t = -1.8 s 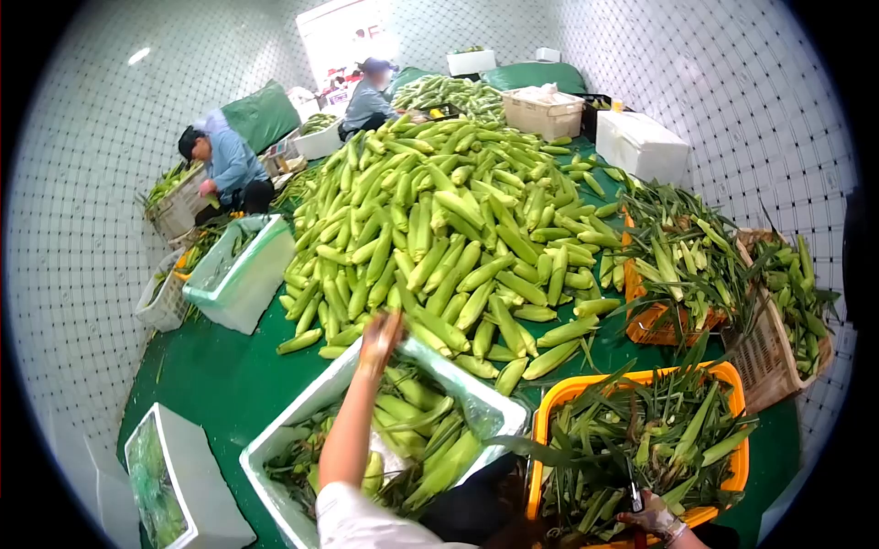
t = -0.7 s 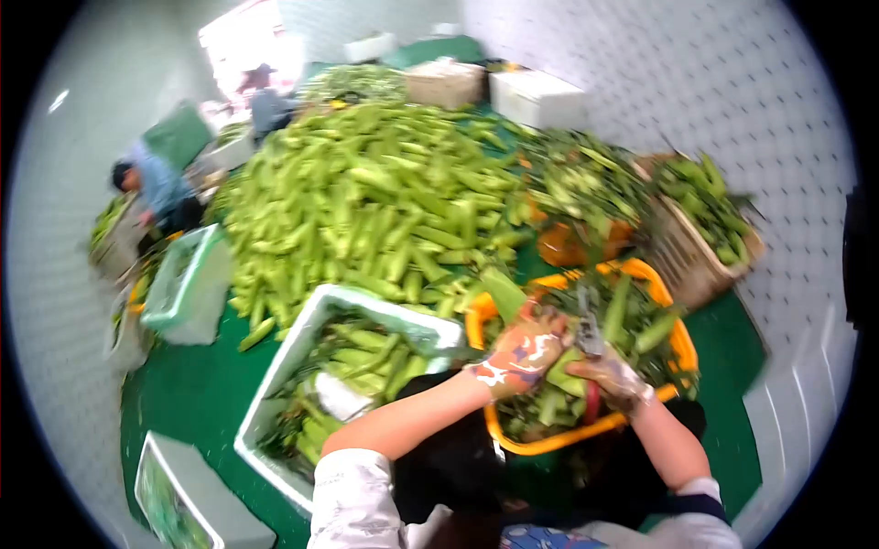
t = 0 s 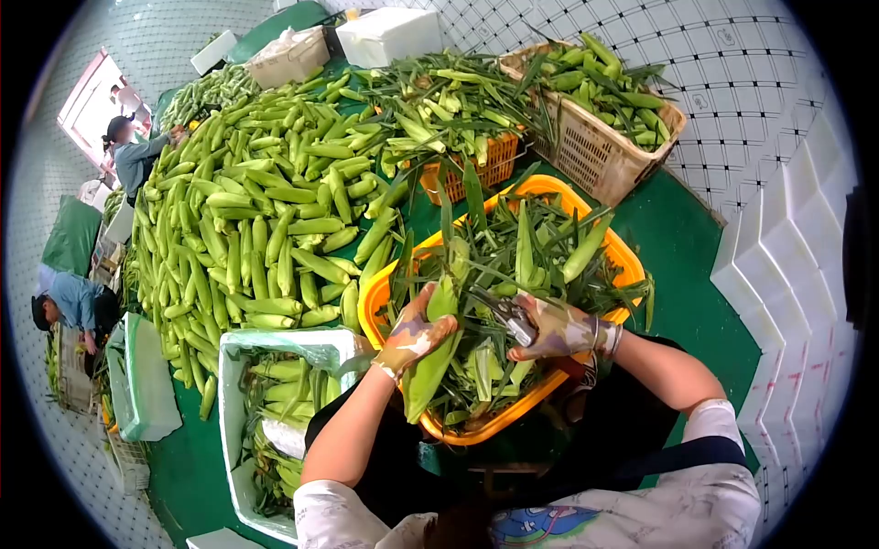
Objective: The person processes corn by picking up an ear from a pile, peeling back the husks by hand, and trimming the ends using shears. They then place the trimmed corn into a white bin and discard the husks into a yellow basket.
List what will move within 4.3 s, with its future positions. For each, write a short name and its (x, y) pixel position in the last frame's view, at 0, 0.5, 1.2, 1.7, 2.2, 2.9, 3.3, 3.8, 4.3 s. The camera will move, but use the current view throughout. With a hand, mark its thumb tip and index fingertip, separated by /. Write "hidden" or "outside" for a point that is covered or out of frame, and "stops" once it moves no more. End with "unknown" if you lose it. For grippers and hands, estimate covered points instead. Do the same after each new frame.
red-handled shears: (519, 327) (547, 339) (511, 346) (545, 358) (518, 339) (600, 262) (604, 282) (546, 356) (508, 329)
green ear of corn: (433, 350) (470, 375) (436, 297) (457, 325) (459, 336) hidden hidden hidden hidden
green ear of corn: hidden hidden hidden hidden hidden hidden hidden (242, 469) (424, 321)
left hand: (452, 318)/(432, 284) (500, 364)/(485, 323) (370, 297)/(391, 290) (393, 297)/(400, 295) (399, 293)/(415, 290) (206, 207)/(219, 204) (292, 497)/(287, 505) (262, 480)/(236, 469) (431, 310)/(425, 278)
right hand: (514, 356)/(518, 301) (534, 366)/(545, 364) (492, 368)/(514, 323) (536, 363)/(538, 366) (507, 370)/(503, 352) (587, 275)/(596, 245) (585, 282)/(600, 254) (528, 363)/(531, 309) (498, 358)/(518, 307)

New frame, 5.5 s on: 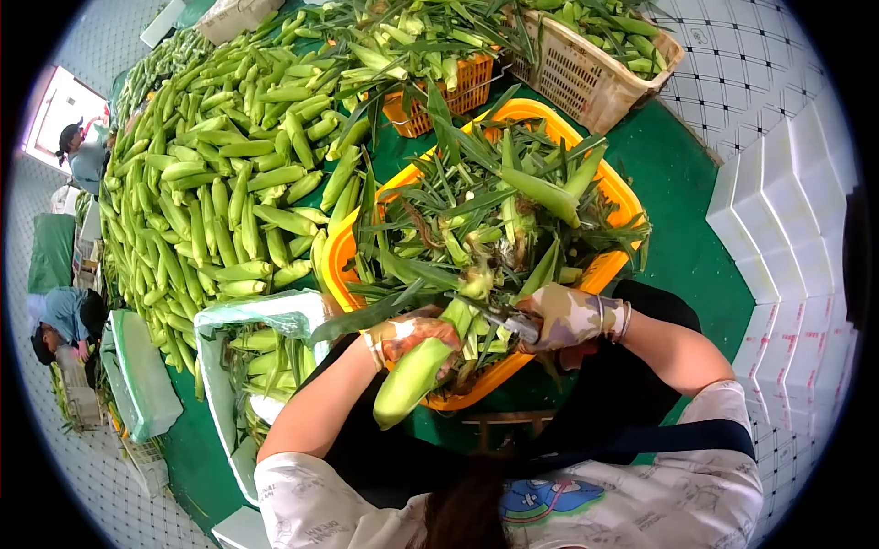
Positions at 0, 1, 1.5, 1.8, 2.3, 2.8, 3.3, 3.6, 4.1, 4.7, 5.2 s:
red-handled shears: (519, 325) (516, 288) (473, 344) (470, 251) (539, 240) (603, 119) (533, 255) (524, 337) (506, 358) (571, 286) (485, 310)
green ear of corn: hidden hidden (216, 415) (398, 257) (487, 246) (542, 187) hidden hidden hidden hidden hidden
green ear of corn: (347, 482) (347, 482) (347, 482) hidden hidden hidden (347, 479) (303, 478) (359, 306) (418, 287) (391, 255)
left hand: (441, 325)/(452, 345) (238, 425)/(240, 425) (260, 448)/(235, 437) (393, 348)/(330, 298) (483, 317)/(462, 273) (391, 313)/(388, 290) (337, 482)/(330, 476) (295, 479)/(281, 463) (371, 350)/(342, 289) (363, 244)/(379, 236) (314, 255)/(330, 239)
right hand: (524, 358)/(534, 329) (507, 312)/(514, 296) (457, 365)/(450, 330) (431, 277)/(438, 258) (500, 257)/(508, 228) (586, 123)/(591, 113) (516, 266)/(526, 266) (494, 364)/(494, 304) (486, 406)/(493, 316) (538, 303)/(538, 301) (461, 336)/(483, 283)

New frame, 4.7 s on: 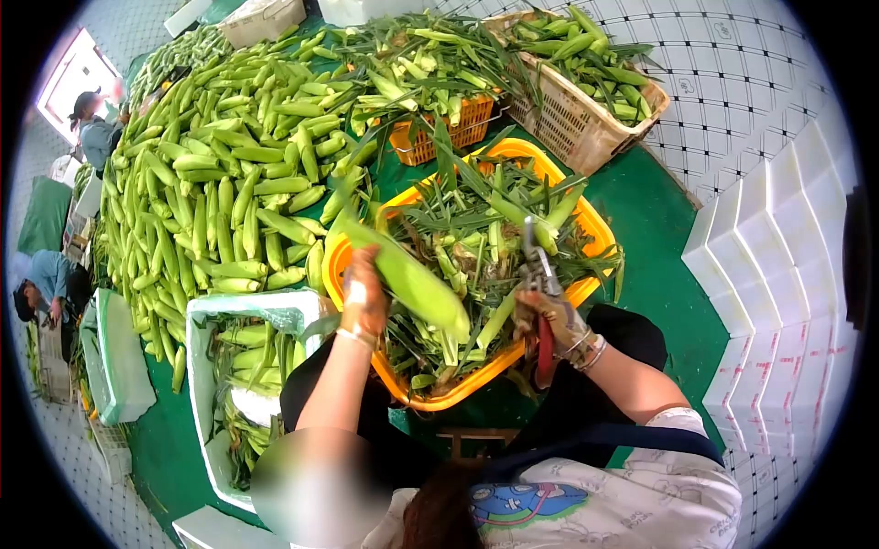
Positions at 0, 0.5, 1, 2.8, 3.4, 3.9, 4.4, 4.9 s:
red-handled shears: (544, 288) (470, 308) (461, 308) (568, 231) (551, 233) (468, 219) (561, 187) (500, 312)
green ear of corn: (415, 284) (393, 257) (397, 258) hidden hidden hidden hidden hidden
green ear of corn: hidden hidden hidden hidden (284, 413) (399, 250) (419, 345) (418, 345)
left hand: (373, 241)/(385, 239) (327, 248)/(341, 237) (335, 248)/(350, 241) (157, 240)/(167, 227) (285, 386)/(279, 381) (399, 321)/(367, 267) (417, 291)/(428, 292) (431, 305)/(439, 306)
right hand: (516, 300)/(516, 302) (448, 329)/(470, 286) (442, 324)/(459, 286) (583, 206)/(559, 216) (539, 246)/(552, 219) (428, 245)/(445, 213) (553, 196)/(573, 181) (494, 340)/(493, 289)

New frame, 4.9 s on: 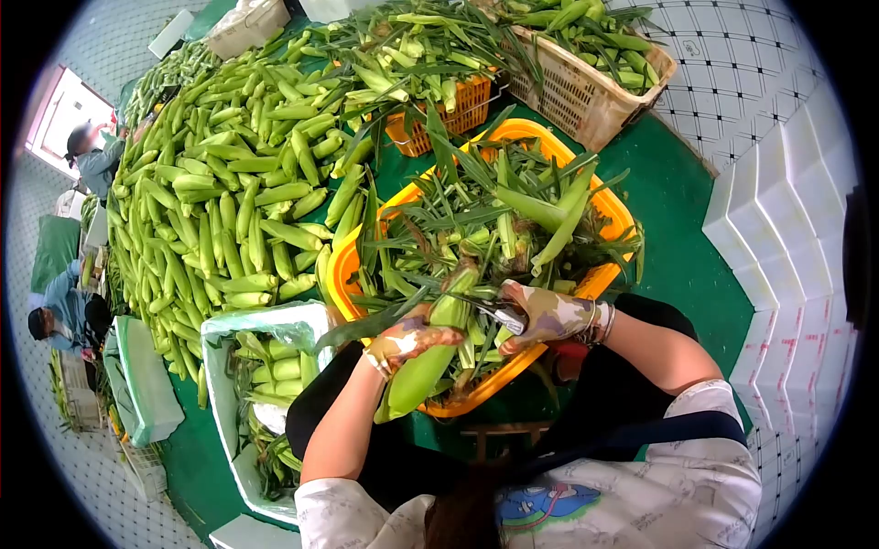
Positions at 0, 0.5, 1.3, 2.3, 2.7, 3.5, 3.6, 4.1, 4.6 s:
red-handled shears: (511, 318) (542, 319) (491, 334) (451, 263) (512, 190) (481, 267) (456, 299) (453, 253) (458, 253)
green ear of corn: (427, 357) (433, 347) (378, 274) (435, 321) (318, 273) hidden hidden hidden hidden
green ear of corn: hidden hidden hidden hidden hidden hidden hidden (261, 431) (291, 396)
left hand: (437, 315)/(448, 312) (421, 323)/(443, 311) (305, 283)/(327, 263) (398, 293)/(418, 274) (261, 249)/(286, 234) (296, 259)/(294, 228) (413, 287)/(407, 254) (228, 404)/(224, 390) (290, 422)/(280, 412)
right hand: (505, 351)/(503, 291) (534, 351)/(540, 333) (477, 361)/(498, 309) (418, 280)/(413, 262) (482, 213)/(488, 193) (511, 285)/(500, 239) (488, 315)/(479, 261) (461, 274)/(469, 230) (457, 272)/(462, 224)

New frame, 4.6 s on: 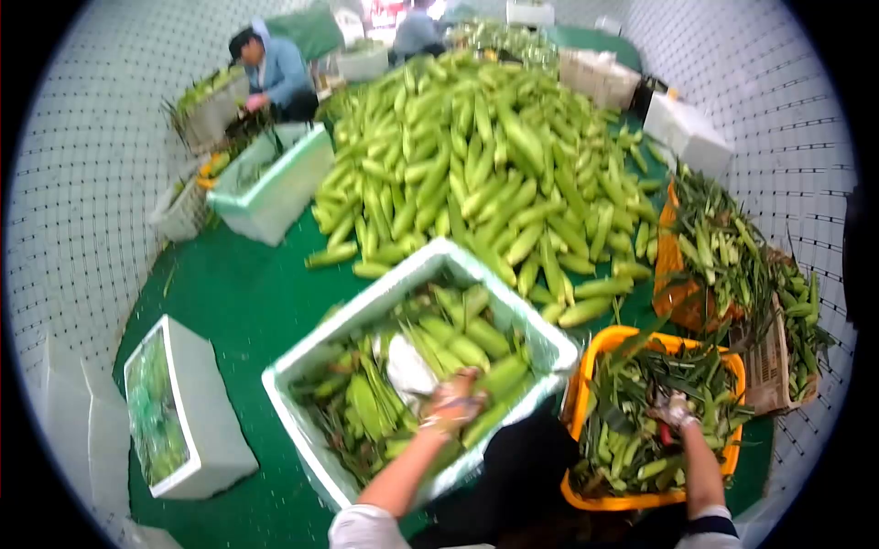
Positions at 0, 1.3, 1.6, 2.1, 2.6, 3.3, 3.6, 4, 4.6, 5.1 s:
red-handled shears: (659, 405) (731, 421) (746, 411) (698, 423) (691, 430) (709, 453) (714, 437) (734, 436) (690, 459) (688, 473)
green ear of corn: (494, 383) (721, 365) (682, 333) (681, 350) (679, 361) (666, 374) (686, 425) (676, 403) (640, 441) (622, 456)
left hand: (476, 401)/(467, 383) (716, 337)/(703, 326) (655, 292)/(653, 294) (646, 314)/(655, 318) (647, 319)/(654, 321) (659, 320)/(661, 332) (708, 347)/(704, 353) (699, 347)/(694, 357) (679, 435)/(674, 419) (668, 459)/(664, 452)
right hand: (650, 416)/(676, 390) (715, 429)/(737, 400) (732, 410)/(753, 392) (681, 425)/(723, 406) (685, 427)/(691, 411) (698, 457)/(694, 454) (706, 448)/(699, 438) (720, 442)/(737, 432) (679, 477)/(692, 442) (680, 490)/(688, 465)

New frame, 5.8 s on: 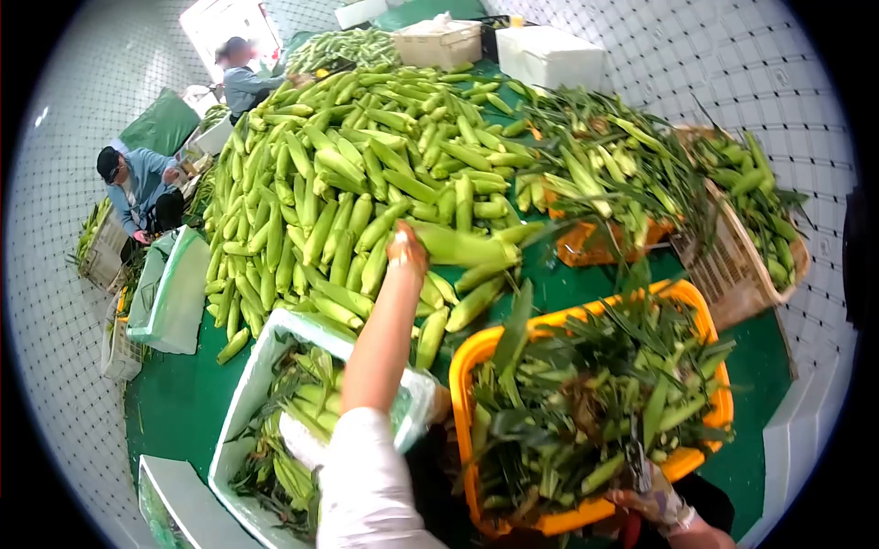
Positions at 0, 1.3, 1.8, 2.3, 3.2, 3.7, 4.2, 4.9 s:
red-handled shears: (637, 469) (611, 493) (686, 467) (656, 476) (657, 488) (618, 502) (631, 504) (687, 459)
green ear of corn: hidden (241, 454) (632, 462) (557, 397) (538, 460) (536, 492) (540, 498) (557, 504)
left hand: (392, 219)/(408, 219) (254, 484)/(235, 449) (619, 398)/(629, 350) (502, 359)/(509, 347) (517, 385)/(562, 407) (563, 454)/(578, 459) (572, 487)/(580, 462) (582, 457)/(566, 429)
right hand: (612, 493)/(618, 478) (580, 516)/(602, 469) (655, 484)/(669, 460) (617, 492)/(650, 458) (668, 460)/(656, 465) (597, 530)/(620, 482) (609, 535)/(620, 526) (656, 466)/(671, 427)

